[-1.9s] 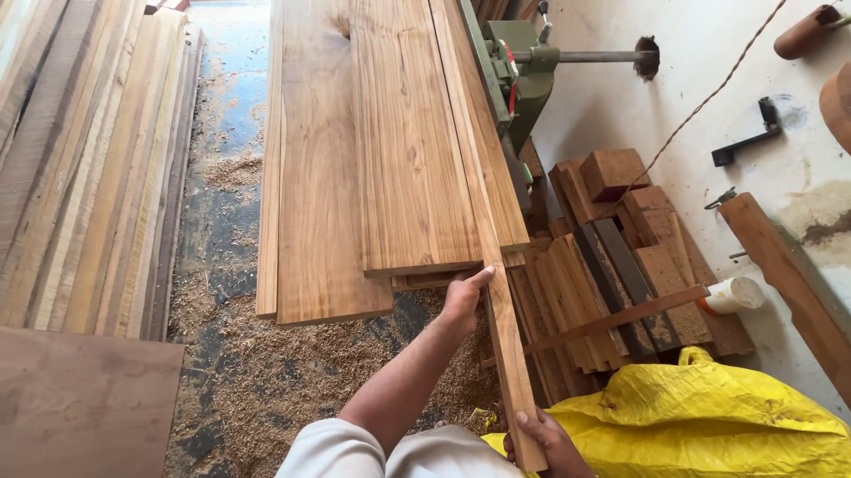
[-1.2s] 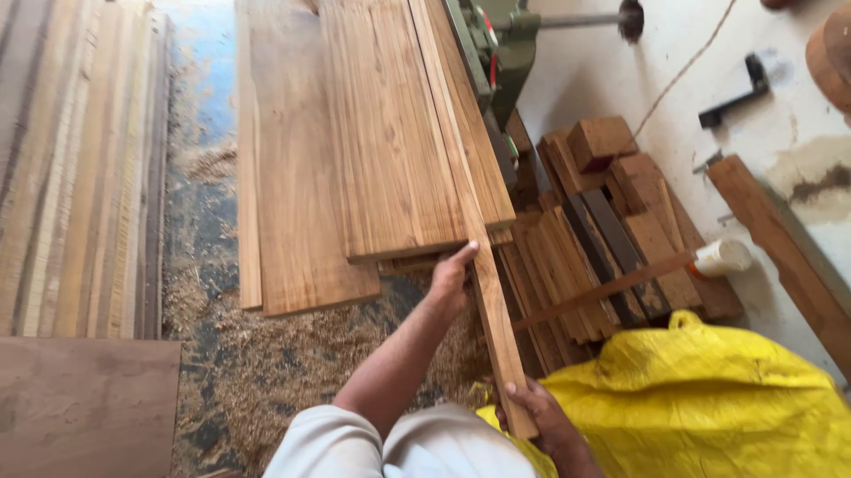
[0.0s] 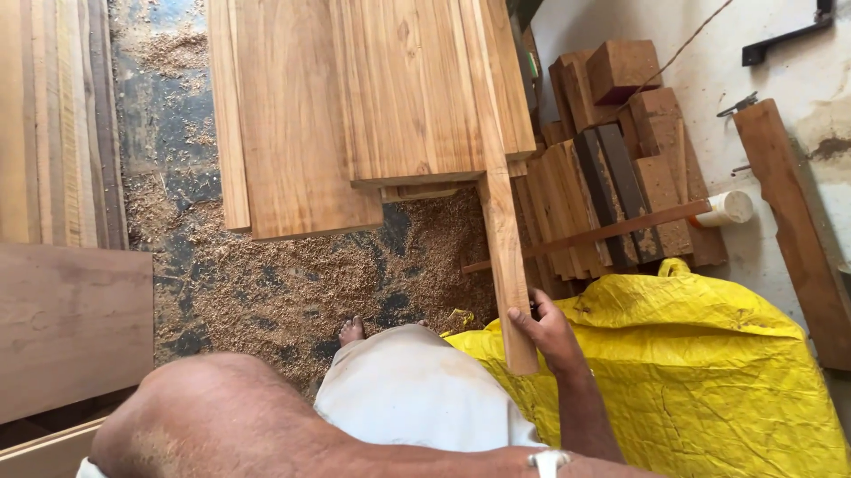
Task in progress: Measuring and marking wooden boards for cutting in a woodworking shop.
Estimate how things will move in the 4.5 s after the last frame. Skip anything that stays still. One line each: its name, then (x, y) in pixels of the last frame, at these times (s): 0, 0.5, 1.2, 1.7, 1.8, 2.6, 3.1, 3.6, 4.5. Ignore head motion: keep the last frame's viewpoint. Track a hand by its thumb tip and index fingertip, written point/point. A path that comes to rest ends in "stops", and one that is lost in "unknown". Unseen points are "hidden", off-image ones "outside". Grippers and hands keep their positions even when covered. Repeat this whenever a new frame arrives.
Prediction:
long narrow wooden strip: (495, 166) (506, 159) (506, 159) (506, 159) (506, 159) (506, 159) (506, 159) (506, 159) (506, 137)
small white and blue pen: (535, 307) (572, 273) (527, 198) (527, 197) (536, 191) (528, 184) (521, 188) (579, 250) hidden
left hand: outside/(592, 474) outside/(515, 233) (412, 223)/(391, 176) (423, 209)/(395, 166) (423, 209)/(393, 167) (426, 208)/(394, 167) (425, 208)/(394, 166) (430, 203)/(403, 160) (436, 192)/(408, 149)
right hand: (511, 310)/(520, 291) (558, 262)/(554, 250) (523, 198)/(518, 191) (521, 194)/(516, 191) (532, 188)/(529, 185) (525, 181)/(521, 179) (519, 186)/(513, 185) (561, 246)/(567, 231) (522, 265)/(545, 250)

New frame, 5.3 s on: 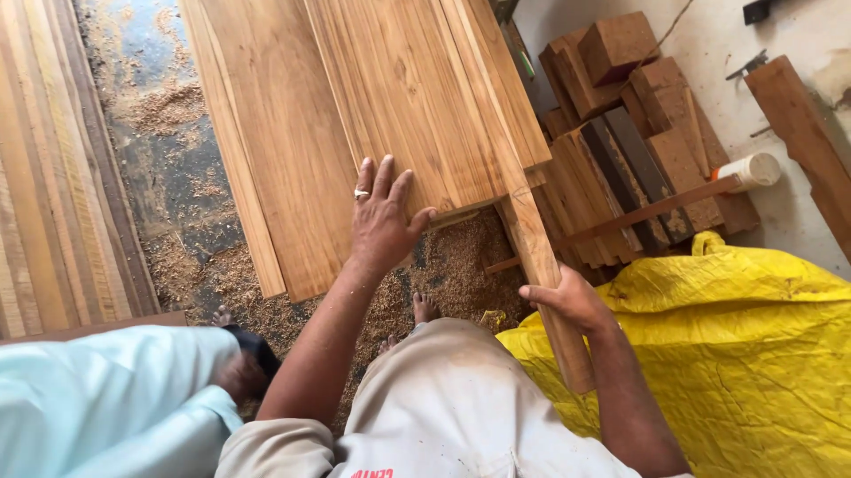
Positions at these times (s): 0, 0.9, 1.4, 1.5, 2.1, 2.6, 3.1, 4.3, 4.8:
long narrow wooden strip: (516, 183) (503, 178) (506, 167) (507, 165) (510, 163) (502, 163) (495, 155) (474, 193) (491, 268)
left hand: (434, 215)/(405, 173) (487, 186)/(495, 193) (492, 171)/(492, 182) (493, 171)/(494, 178) (494, 166)/(498, 171) (490, 169)/(497, 174) (501, 166)/(502, 174) (514, 237)/(535, 238) (470, 300)/(473, 297)
right hand: (521, 292)/(538, 273) (511, 275)/(533, 253) (510, 276)/(530, 258) (509, 276)/(530, 258) (513, 274)/(533, 257) (511, 275)/(533, 257) (507, 270)/(534, 245) (528, 330)/(566, 287) (529, 336)/(567, 294)

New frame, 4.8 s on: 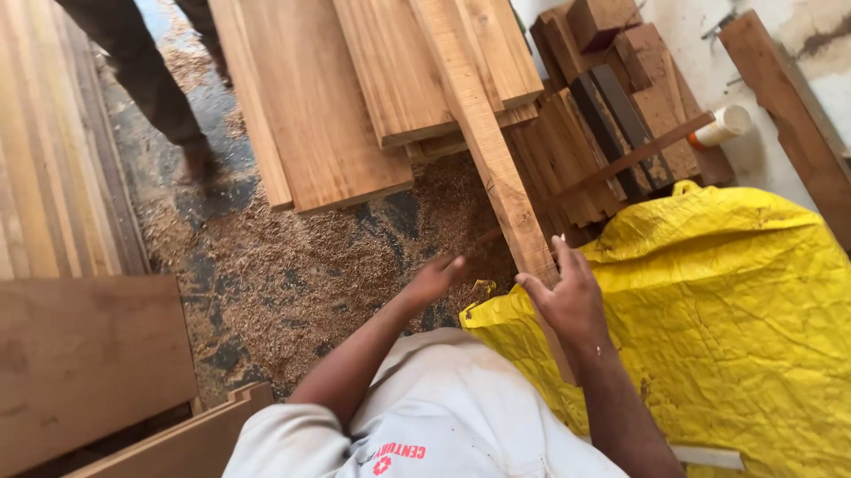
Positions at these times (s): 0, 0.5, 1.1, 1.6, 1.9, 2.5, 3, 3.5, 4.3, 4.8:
long narrow wooden strip: (495, 166) (478, 161) stops
small white and blue pen: (560, 242) (515, 168) (526, 172) (495, 175) (487, 171) (511, 212) (532, 248) (275, 126) outside outside
left hand: (461, 258)/(462, 261) (356, 350)/(357, 355) (325, 350)/(320, 355) (344, 351)/(337, 355) (337, 349)/(331, 354) (328, 350)/(325, 357) (339, 350)/(331, 350) (263, 339)/(266, 344) (245, 166)/(237, 168) (244, 107)/(246, 117)
right hand: (520, 278)/(557, 240) (513, 168)/(505, 162) (526, 169)/(522, 167) (494, 177)/(489, 174) (486, 167)/(479, 169) (537, 217)/(529, 204) (522, 254)/(517, 228) (273, 140)/(260, 123) outside (355, 37)/(354, 32)

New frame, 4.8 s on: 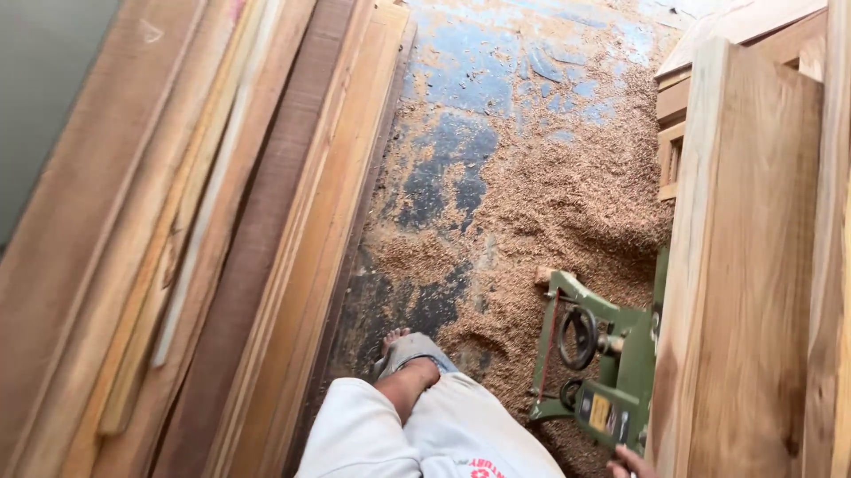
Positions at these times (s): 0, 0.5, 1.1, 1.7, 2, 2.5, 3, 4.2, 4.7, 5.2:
small white and blue pen: outside (626, 414) (673, 250) (682, 253) (684, 221) (675, 182) hidden hidden (834, 81) hidden
white tape measure: hidden hidden (593, 136) (653, 261) (625, 235) (604, 187) (558, 173) (603, 85) (711, 121) (817, 156)
left hand: (448, 372)/(442, 362) (460, 332)/(453, 329) (610, 91)/(619, 109) (711, 123)/(709, 143) (711, 120)/(688, 137) (697, 144)/(700, 141) outside outside outside outside
right hand: (618, 461)/(619, 441) (616, 405)/(625, 392) (653, 243)/(656, 232) (658, 238)/(657, 250) (638, 193)/(662, 206) (668, 127)/(661, 154) (589, 152)/(581, 166) (684, 46)/(672, 63) (834, 36)/(819, 65) (769, 119)/(772, 154)

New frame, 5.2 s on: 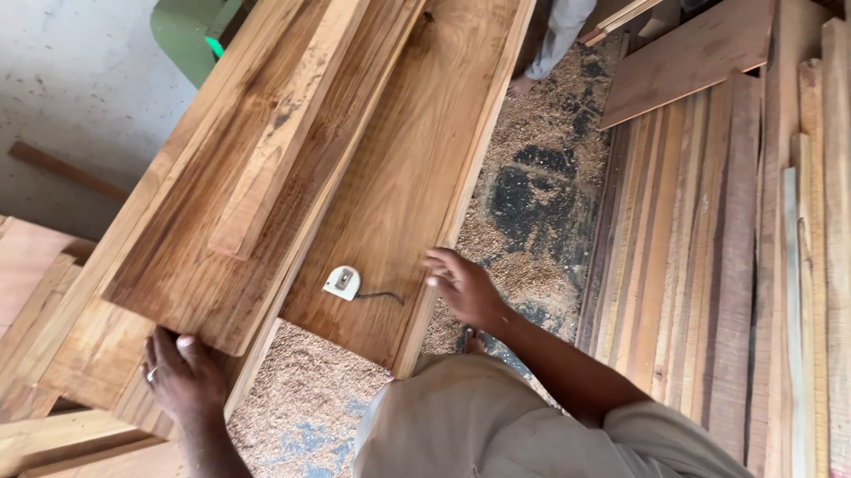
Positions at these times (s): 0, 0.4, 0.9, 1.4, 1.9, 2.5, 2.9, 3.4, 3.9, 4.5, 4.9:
long narrow wooden strip: (289, 113) (289, 113) (289, 113) (289, 113) (289, 113) (289, 113) outside outside (358, 19) outside outside
small white and blue pen: hidden hidden hidden hidden (509, 183) outside outside outside outside outside outside
left hand: (183, 333)/(157, 321) (273, 349)/(228, 362) (410, 344)/(408, 351) (389, 340)/(378, 347) (434, 214)/(405, 203) outside outside outside outside outside outside
right hand: (427, 285)/(427, 255) (489, 277)/(491, 258) (447, 246)/(457, 242) (448, 252)/(455, 240) (501, 182)/(500, 173) outside outside outside outside outside outside

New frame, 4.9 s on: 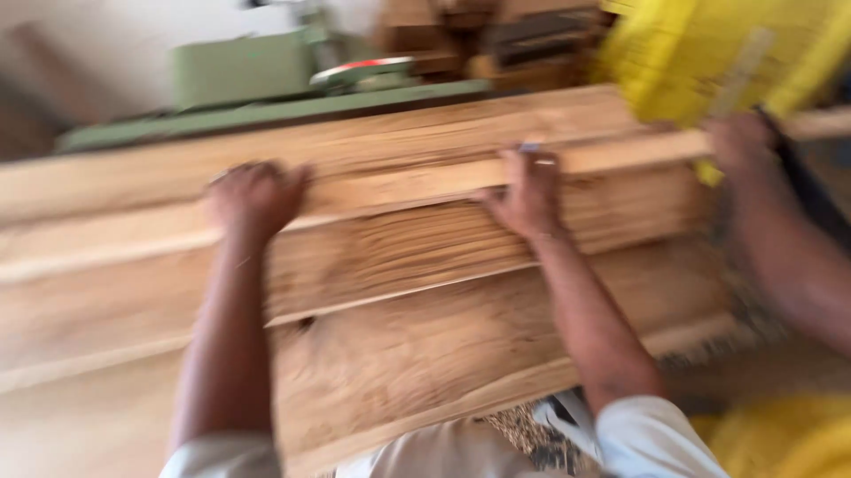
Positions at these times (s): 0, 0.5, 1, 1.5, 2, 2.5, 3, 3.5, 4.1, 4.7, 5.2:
long narrow wooden strip: (372, 195) (451, 204) (456, 198) (453, 200) (461, 195) (472, 194) (465, 195) (455, 200) stops
small white and blue pen: (529, 147) (505, 168) (499, 166) (500, 166) (502, 162) (570, 138) (680, 101) (514, 162) (508, 167) stops
left hand: (308, 168)/(278, 181) (348, 219)/(320, 209) (388, 244)/(336, 223) (389, 246)/(337, 223) (392, 238)/(338, 229) (395, 242)/(341, 224) (392, 239)/(339, 222) (392, 244)/(337, 210) (388, 249)/(335, 236) stops
right hand: (479, 188)/(506, 150) (462, 224)/(494, 177) (458, 228)/(491, 175) (460, 226)/(492, 174) (461, 224)/(494, 171) (658, 92)/(762, 50) (583, 159)/(664, 84) (473, 226)/(506, 170) (469, 230)/(501, 176) stops

